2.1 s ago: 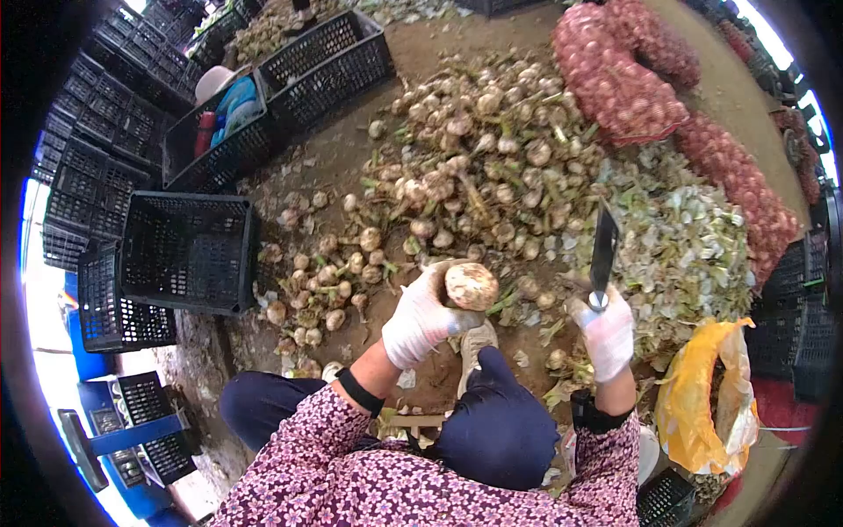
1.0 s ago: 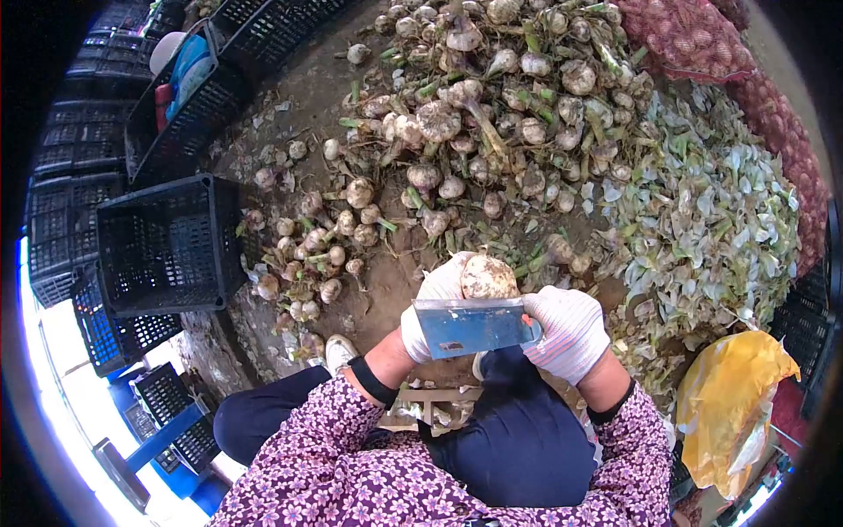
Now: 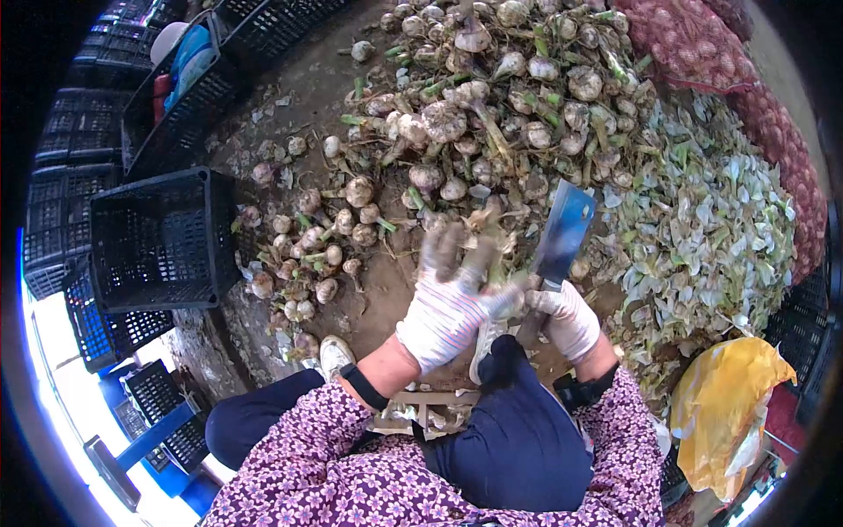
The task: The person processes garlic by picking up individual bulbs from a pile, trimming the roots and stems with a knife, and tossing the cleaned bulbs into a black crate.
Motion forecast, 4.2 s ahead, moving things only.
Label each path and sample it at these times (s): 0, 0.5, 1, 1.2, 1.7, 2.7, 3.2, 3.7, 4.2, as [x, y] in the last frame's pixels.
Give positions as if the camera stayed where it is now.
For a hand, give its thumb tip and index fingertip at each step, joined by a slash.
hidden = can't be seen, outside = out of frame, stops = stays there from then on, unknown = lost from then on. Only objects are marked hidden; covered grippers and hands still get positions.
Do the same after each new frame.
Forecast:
broad-bladed knife: [561, 242] [534, 278] [571, 277] [547, 235] [527, 247] [560, 266] [513, 291] [572, 259] [486, 302]
garlic bulb: [472, 270] [461, 286] [346, 238] hidden hidden hidden hidden hidden hidden
garlic bulb: [558, 254] [558, 254] [558, 254] [540, 261] [490, 279] [493, 316] [465, 311] [305, 288] [305, 288]
garlic bulb: hidden hidden hidden hidden hidden [574, 262] [574, 262] [574, 262] [493, 274]
left hand: [487, 297]/[522, 271] [489, 293]/[472, 270] [364, 251]/[352, 222] [331, 262]/[323, 236] [492, 305]/[487, 264] [494, 354]/[499, 290] [471, 340]/[477, 331] [418, 274]/[425, 226] [504, 312]/[498, 275]
right hand: [530, 300]/[515, 289] [510, 295]/[520, 282] [562, 290]/[567, 280] [558, 266]/[565, 254] [505, 288]/[513, 279] [572, 296]/[574, 293] [526, 314]/[531, 311] [561, 280]/[569, 274] [520, 314]/[525, 312]

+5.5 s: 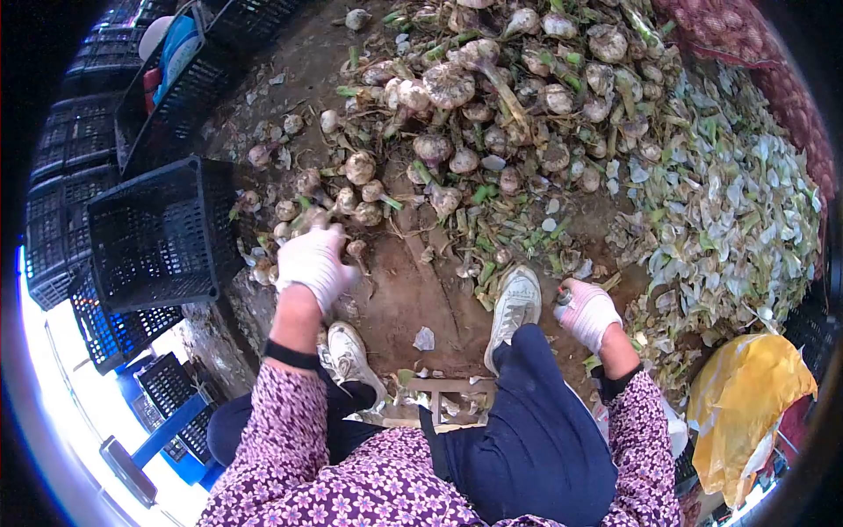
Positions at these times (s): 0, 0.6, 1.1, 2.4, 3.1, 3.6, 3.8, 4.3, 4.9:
broad-bladed knife: [562, 287] [505, 265] [497, 287] [502, 213] [523, 86] [520, 236] [478, 272] [489, 290] [512, 267]
garlic bulb: [445, 200] [483, 222] [498, 261] [480, 277] hidden hidden hidden hidden hidden
garlic bulb: hidden hidden hidden hidden [496, 75] [462, 207] [486, 228] [490, 254] [493, 289]
left hand: [358, 257]/[349, 225] [498, 252]/[486, 208] [513, 302]/[509, 262] [477, 298]/[481, 257] outside [486, 233]/[496, 206] [500, 264]/[491, 216] [498, 296]/[502, 256] [488, 324]/[490, 314]
right hand: [555, 309]/[563, 300] [532, 283]/[538, 280] [537, 290]/[541, 287] [480, 274]/[495, 263] [505, 137]/[515, 132] [526, 270]/[536, 261] [525, 278]/[535, 273] [536, 287]/[539, 282] [540, 296]/[548, 291]

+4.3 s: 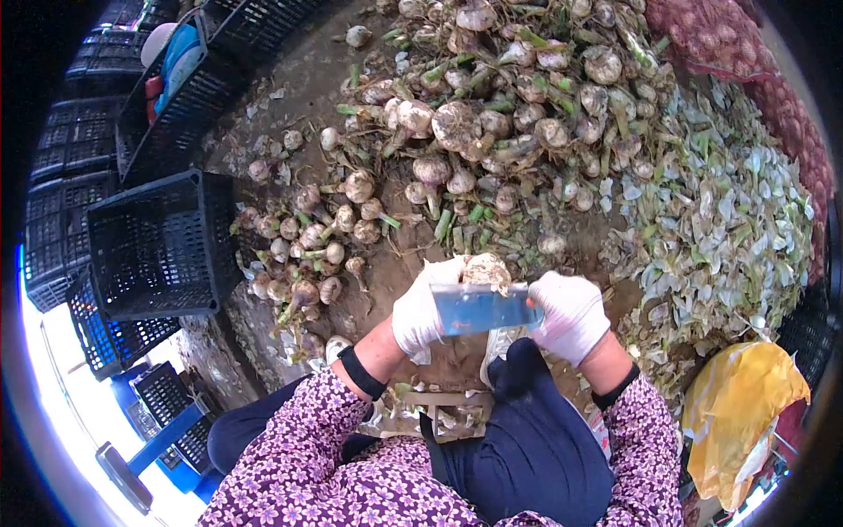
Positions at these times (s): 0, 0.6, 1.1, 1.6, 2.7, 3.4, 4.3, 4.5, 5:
broad-bladed knife: [485, 308] [508, 286] [523, 218] [486, 302] [510, 287] [562, 205] [495, 305] [583, 247] [577, 264]
garlic bulb: [486, 274] [489, 307] hidden hidden hidden hidden hidden hidden hidden
garlic bulb: hidden hidden hidden [494, 266] [474, 306] hidden hidden hidden hidden
garlic bulb: hidden hidden hidden hidden hidden [527, 251] [498, 279] [506, 322] [344, 205]
left hand: [493, 315]/[498, 276] [484, 340]/[486, 331] [448, 282]/[452, 216] [504, 276]/[506, 253] [473, 331]/[479, 323] [504, 292]/[534, 239] [510, 321]/[511, 297] [515, 350]/[520, 310] [370, 242]/[381, 215]
right hand: [530, 305]/[533, 300] [534, 313]/[541, 308] [523, 255]/[540, 251] [525, 310]/[531, 303] [537, 315]/[545, 310] [528, 260]/[533, 252] [531, 303]/[535, 298] [599, 276]/[601, 273] [573, 272]/[578, 270]

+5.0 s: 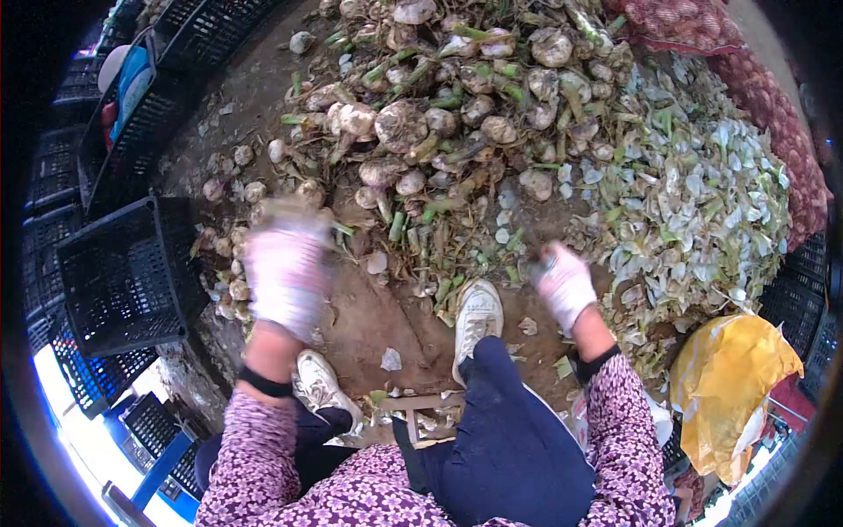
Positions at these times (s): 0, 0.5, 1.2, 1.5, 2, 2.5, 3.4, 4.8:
broad-bladed knife: [537, 256] [561, 179] [465, 269] [440, 309] [445, 309] [486, 268] [458, 174] [491, 232]
garlic bulb: [536, 184] [520, 208] [448, 246] [446, 266] [451, 276] [449, 308] hidden hidden
left hand: [317, 256]/[324, 228] [445, 286]/[429, 210] [477, 301]/[455, 246] [453, 283]/[451, 253] [458, 310]/[458, 270] [464, 344]/[471, 319] [452, 266]/[466, 200] [457, 354]/[460, 309]
right hand: [534, 265]/[540, 261] [525, 214]/[531, 208] [507, 291]/[511, 284] [485, 310]/[490, 303] [489, 306]/[493, 303] [511, 292]/[514, 289] [489, 211]/[498, 195] [525, 261]/[528, 255]

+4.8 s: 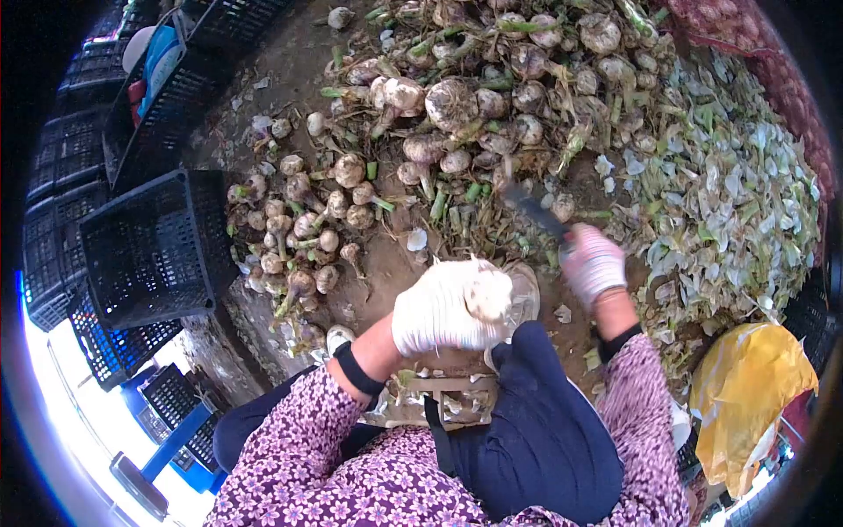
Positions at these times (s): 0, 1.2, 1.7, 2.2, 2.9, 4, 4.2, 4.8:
broad-bladed knife: [536, 215] [560, 195] [485, 293] [558, 269] [597, 294] [513, 302] [511, 308] [573, 298]
garlic bulb: [561, 207] [502, 256] [495, 261] [496, 298] hidden hidden hidden hidden
garlic bulb: hidden hidden hidden hidden hidden [531, 276] [526, 281] [523, 304]
left hand: [499, 337]/[505, 291] [527, 281]/[509, 225] [510, 286]/[506, 248] [497, 333]/[519, 305] [429, 239]/[425, 206] [544, 308]/[535, 264] [538, 311]/[535, 270] [508, 340]/[532, 325]
right hand: [569, 246]/[571, 241] [518, 255]/[525, 246] [530, 297]/[539, 294] [570, 287]/[573, 286] [604, 334]/[617, 321] [550, 317]/[558, 312] [548, 320]/[553, 314] [563, 321]/[568, 309]

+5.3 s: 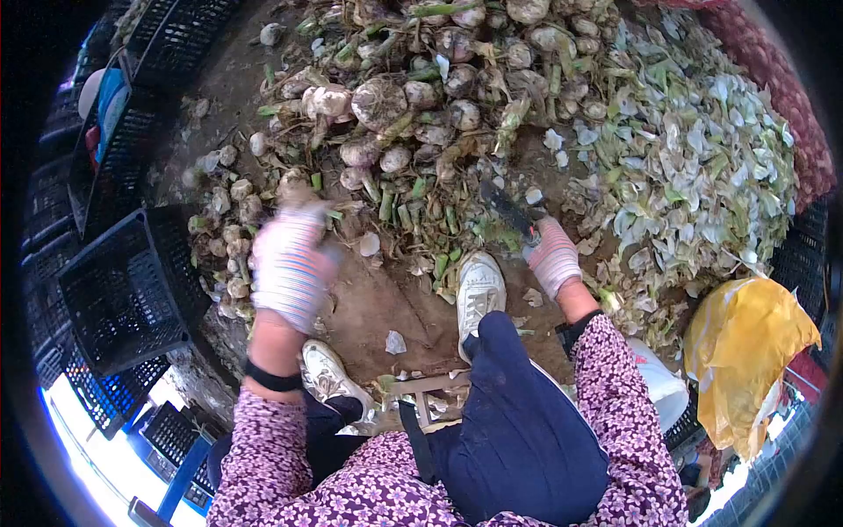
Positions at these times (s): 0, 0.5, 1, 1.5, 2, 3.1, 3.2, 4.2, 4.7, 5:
broad-bladed knife: [508, 212] [525, 208] [457, 301] [552, 268] [602, 265] [456, 297] [454, 297] [574, 140] [470, 209] [435, 281]
garlic bulb: [501, 255] [477, 275] [469, 269] [475, 291] hidden hidden hidden hidden hidden hidden
garlic bulb: hidden hidden hidden hidden hidden hidden hidden [551, 198] [435, 208] [448, 244]
left hand: [325, 248]/[326, 208] [468, 298]/[482, 241] [479, 300]/[470, 259] [480, 338]/[494, 314] [286, 248]/[277, 224] [475, 285]/[472, 247] [474, 289]/[469, 250] [284, 240]/[268, 215] [440, 229]/[450, 208] [446, 289]/[450, 274]
right hand: [524, 244]/[536, 227] [504, 264]/[512, 259] [496, 307]/[504, 300] [542, 284]/[547, 276] [610, 294]/[615, 283] [503, 305]/[511, 298] [502, 305]/[510, 297] [540, 198]/[543, 193] [463, 256]/[470, 240] [488, 283]/[494, 276]

